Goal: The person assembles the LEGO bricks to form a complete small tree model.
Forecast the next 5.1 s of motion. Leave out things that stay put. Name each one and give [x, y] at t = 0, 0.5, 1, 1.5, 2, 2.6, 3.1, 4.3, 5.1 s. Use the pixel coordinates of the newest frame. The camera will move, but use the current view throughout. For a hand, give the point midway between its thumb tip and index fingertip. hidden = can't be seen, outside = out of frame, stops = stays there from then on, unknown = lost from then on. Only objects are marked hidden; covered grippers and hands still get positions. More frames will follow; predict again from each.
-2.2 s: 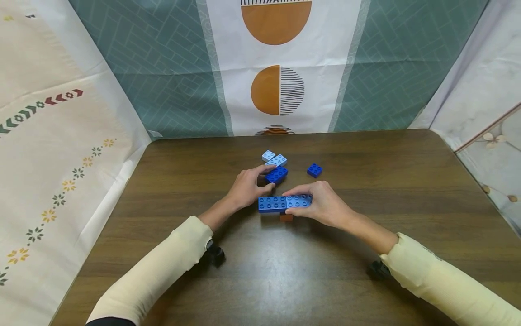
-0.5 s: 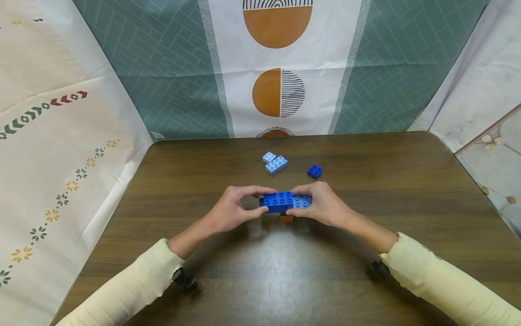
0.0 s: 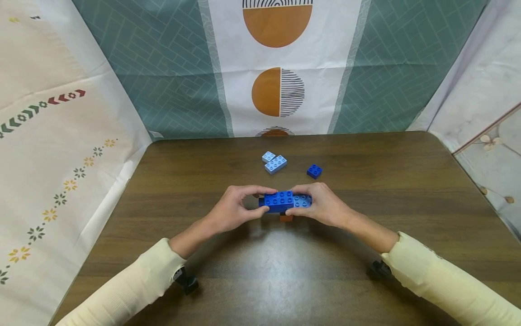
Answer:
right hand: [282, 203] [282, 198] [283, 200] [283, 200] [283, 200] [287, 191] [311, 157] [310, 169] [307, 172]

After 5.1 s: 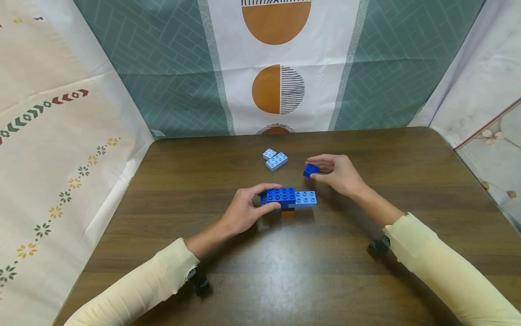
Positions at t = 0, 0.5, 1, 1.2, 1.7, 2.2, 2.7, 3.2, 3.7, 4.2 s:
small dark blue square brick: [311, 171] [306, 183] [303, 193] stops
right hand: [307, 168] [301, 180] [297, 192] [297, 193] [296, 193] [297, 195] [297, 196] [293, 193] stops

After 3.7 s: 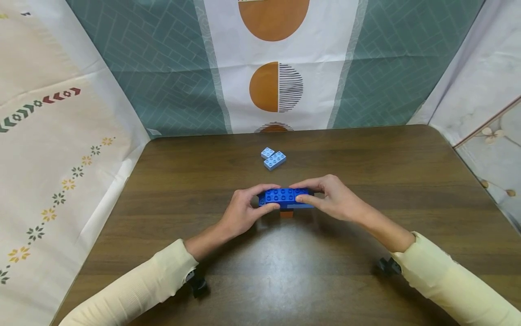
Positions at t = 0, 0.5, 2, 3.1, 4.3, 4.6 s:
long pale blue brick: [275, 160] [275, 160] [275, 159] [277, 168] [286, 191] [287, 191]
left hand: [278, 197] [277, 196] [270, 161] [269, 170] [277, 193] [278, 193]

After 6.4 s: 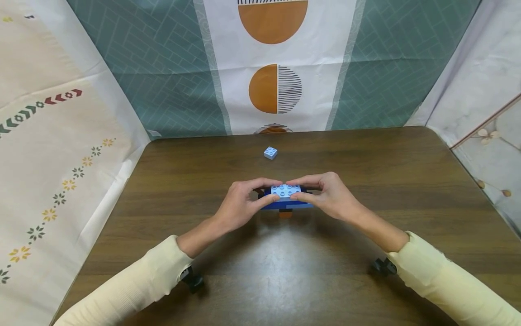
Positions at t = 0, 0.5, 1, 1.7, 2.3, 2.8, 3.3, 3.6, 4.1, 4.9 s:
small dark blue square brick: [301, 202] [301, 201] [302, 192] stops
small pale blue square brick: [270, 153] [270, 153] [270, 153] [270, 153] [270, 152] [270, 153] [274, 159] [280, 165] [283, 178] [285, 188]
left hand: [278, 192] [277, 192] [268, 167] [266, 149] [269, 148] [269, 150] [272, 157] [277, 163] [280, 176] [283, 188]

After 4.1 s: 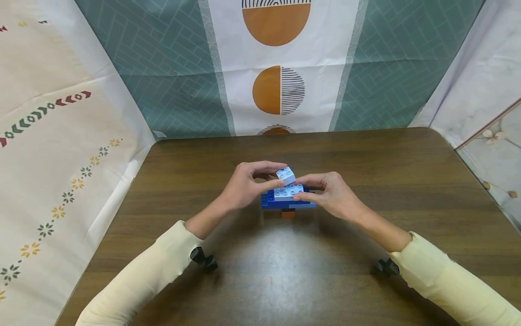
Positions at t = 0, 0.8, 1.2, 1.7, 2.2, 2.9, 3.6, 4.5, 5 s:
LEGO tree base with orange trunk: [288, 208] [287, 209] [287, 208] [287, 208] [288, 208] [288, 208] [289, 208] [288, 197] [287, 191]
long dark blue brick: [278, 201] [279, 202] [279, 202] [280, 202] [281, 202] [279, 201] [279, 201] [281, 184] [280, 177]
small dark blue square brick: [307, 191] [307, 191] [307, 191] [304, 200] [304, 200] [307, 195] [306, 196] [302, 183] [298, 175]
long pale blue brick: [288, 193] [290, 197] [289, 197] [288, 195] [288, 196] [289, 194] [289, 194] [287, 176] [284, 170]
small pale blue square brick: [286, 176] [287, 186] [287, 187] [287, 186] [287, 186] [288, 185] [288, 185] [286, 166] [283, 162]
left hand: [283, 176] [286, 187] [286, 189] [285, 188] [284, 189] [271, 194] [259, 202] [259, 193] [260, 187]
right hand: [291, 191] [291, 191] [291, 192] [291, 187] [291, 187] [300, 194] [311, 199] [310, 188] [308, 183]

